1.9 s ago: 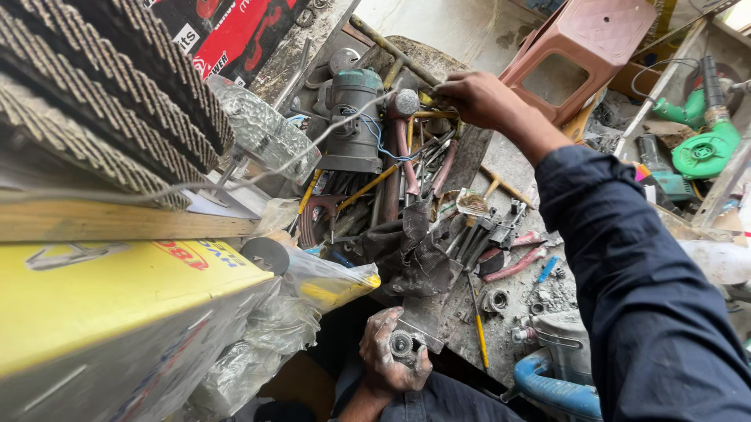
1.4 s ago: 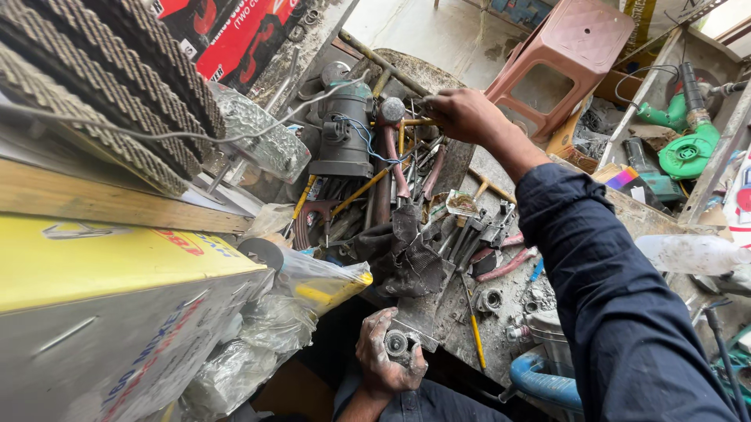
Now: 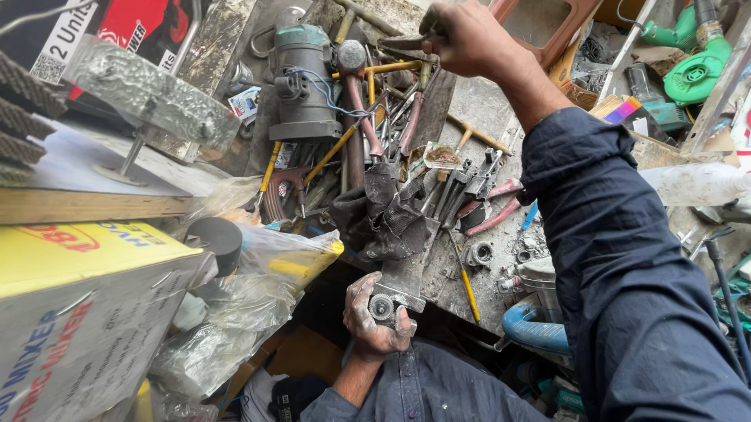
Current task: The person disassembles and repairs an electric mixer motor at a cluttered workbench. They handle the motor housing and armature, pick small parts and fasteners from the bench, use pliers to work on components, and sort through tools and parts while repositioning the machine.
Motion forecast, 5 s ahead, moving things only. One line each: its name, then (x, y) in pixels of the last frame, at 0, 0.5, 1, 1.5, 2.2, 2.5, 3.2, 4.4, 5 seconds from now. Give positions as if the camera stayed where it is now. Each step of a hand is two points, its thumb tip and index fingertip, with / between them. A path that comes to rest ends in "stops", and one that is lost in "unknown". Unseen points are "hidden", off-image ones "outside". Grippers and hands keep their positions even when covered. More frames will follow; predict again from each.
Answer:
dark dirty rag: (381, 217) (381, 217) (381, 217) (381, 217) (381, 217) (381, 217) (405, 160) (447, 138) (447, 138)
crumpled brown grease packet: (440, 157) (440, 157) (440, 157) (440, 157) (440, 157) (440, 157) (440, 157) (440, 157) (384, 115)
flat dark metal file: (407, 43) (401, 58) (409, 58) (450, 58) (450, 58) (450, 58) (450, 58) hidden hidden
left hand: (405, 307)/(370, 277) (406, 306)/(375, 280) (399, 307)/(385, 285) (398, 307)/(382, 285) (394, 313)/(379, 290) (393, 316)/(377, 293) (392, 319)/(378, 297) stops
right hand: (431, 43)/(428, 35) (417, 69)/(422, 55) (407, 69)/(396, 55) (413, 123)/(401, 113) (400, 109)/(389, 91) (403, 149)/(401, 133) (426, 184)/(427, 160) (432, 169)/(430, 161) (422, 114)/(415, 84)

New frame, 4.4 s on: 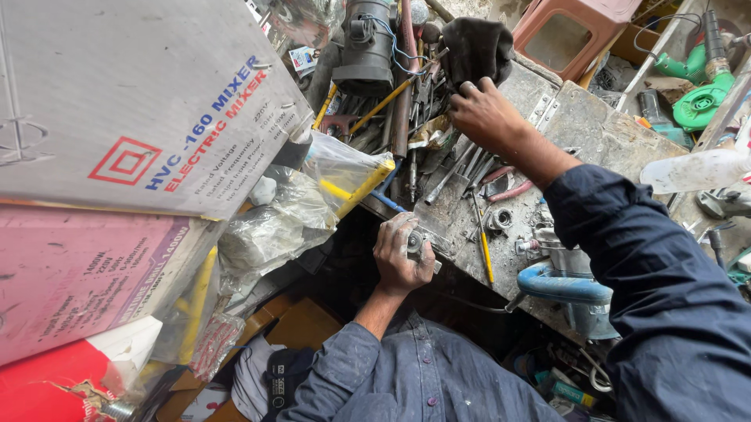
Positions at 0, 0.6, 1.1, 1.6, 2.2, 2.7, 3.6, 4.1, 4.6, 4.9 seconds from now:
crumpled brown grease packet: (434, 129) (442, 60) (482, 3) (460, 58) stops
left hand: (427, 241)/(415, 220) (428, 240)/(416, 219) (430, 240)/(419, 220) (428, 240)/(417, 222) (446, 247)/(432, 229) (463, 255)/(437, 233) (691, 335)/(686, 298) (681, 326)/(680, 297) stops
right hand: (470, 126)/(468, 120) (477, 60)/(476, 30) (468, 47)/(479, 38) (483, 59)/(512, 47) (706, 402)/(703, 390) outside outside outside outside outside

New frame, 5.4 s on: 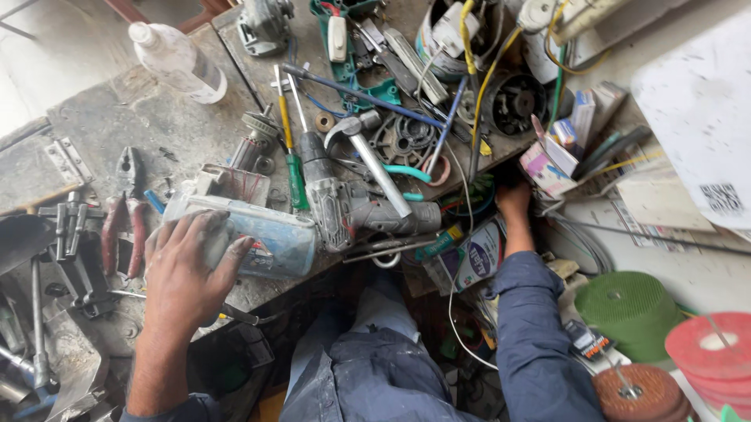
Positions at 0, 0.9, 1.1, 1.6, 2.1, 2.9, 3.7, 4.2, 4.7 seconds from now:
small metal punch: hidden hidden hidden hidden (511, 189) outside outside outside outside
left hand: (248, 243)/(222, 218) (228, 245)/(198, 214) (226, 245)/(198, 213) (230, 244)/(198, 212) (233, 247)/(201, 217) outside outside outside outside
right hand: (497, 184)/(500, 184) (469, 154)/(474, 156) (474, 155)/(479, 157) (480, 153)/(484, 154) (506, 168)/(504, 163) (249, 389)/(241, 379) outside outside (263, 270)/(267, 258)

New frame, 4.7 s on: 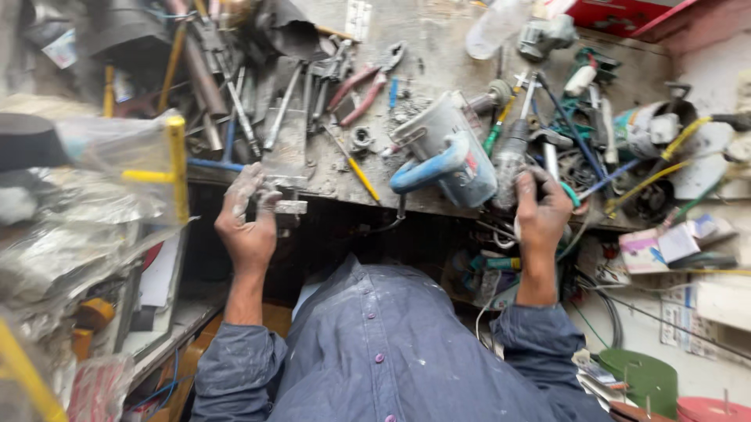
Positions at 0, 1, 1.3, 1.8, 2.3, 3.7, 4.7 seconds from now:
claw hammer with steel handle: (550, 157) (374, 167) (281, 189) (285, 175) (322, 133) (414, 171) (300, 182)
small metal punch: (258, 188) (247, 198) hidden hidden hidden hidden hidden
left hand: (277, 192)/(263, 176) (265, 198)/(255, 188) (260, 201)/(249, 182) (263, 198)/(252, 186) (259, 204)/(247, 188) (263, 201)/(253, 190) (265, 202)/(257, 188)
right hand: (525, 178)/(523, 173) (381, 204)/(380, 207) (289, 216)/(296, 209) (295, 202)/(297, 188) (340, 193)/(341, 184) (332, 202)/(321, 185) (305, 209)/(308, 193)

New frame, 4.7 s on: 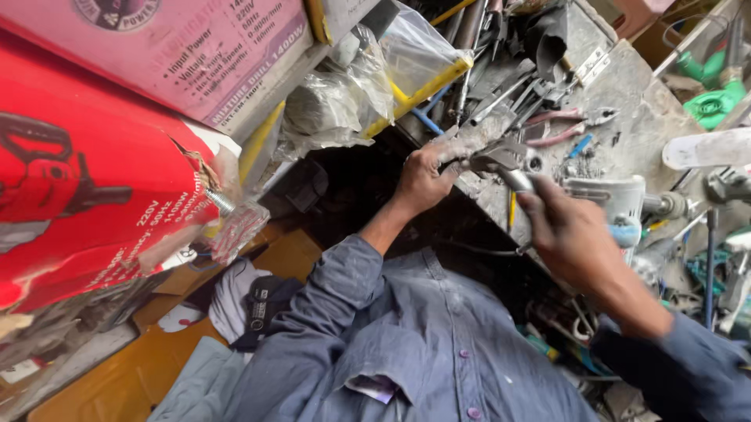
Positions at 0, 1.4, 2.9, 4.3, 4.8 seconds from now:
claw hammer with steel handle: (512, 172) (612, 206) (505, 167) (527, 170) (599, 214)
left hand: (463, 168)/(466, 153) (469, 163)/(475, 148) (454, 164)/(462, 147) (456, 163)/(467, 147) (465, 151)/(470, 138)
right hand: (535, 200)/(535, 188) (606, 232)/(581, 221) (526, 204)/(524, 205) (532, 200)/(536, 178) (595, 240)/(591, 222)

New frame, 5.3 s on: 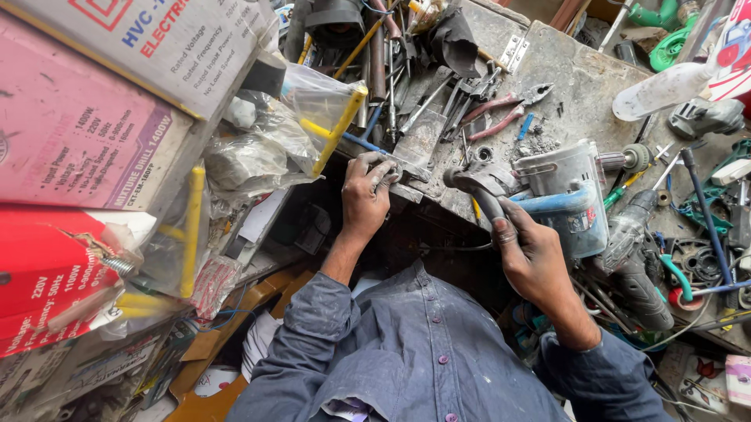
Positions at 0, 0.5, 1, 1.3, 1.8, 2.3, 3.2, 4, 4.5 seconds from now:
claw hammer with steel handle: (485, 197) (457, 162) (519, 200) (619, 209) (547, 212) (530, 213) (405, 69) stops
small metal punch: (384, 171) (380, 173) (385, 168) (410, 184) (413, 109) (481, 121) (392, 178) hidden hidden
left hand: (394, 177)/(393, 162) (387, 177)/(387, 163) (393, 170)/(391, 158) (423, 184)/(422, 175) (421, 119)/(419, 102) (489, 131)/(490, 126) (408, 178)/(406, 174) (503, 194)/(501, 180) (422, 189)/(410, 154)
right hand: (497, 220)/(498, 201) (440, 186)/(436, 157) (531, 224)/(532, 203) (607, 240)/(605, 228) (543, 250)/(551, 222) (532, 248)/(546, 213) (414, 116)/(424, 90) outside outside

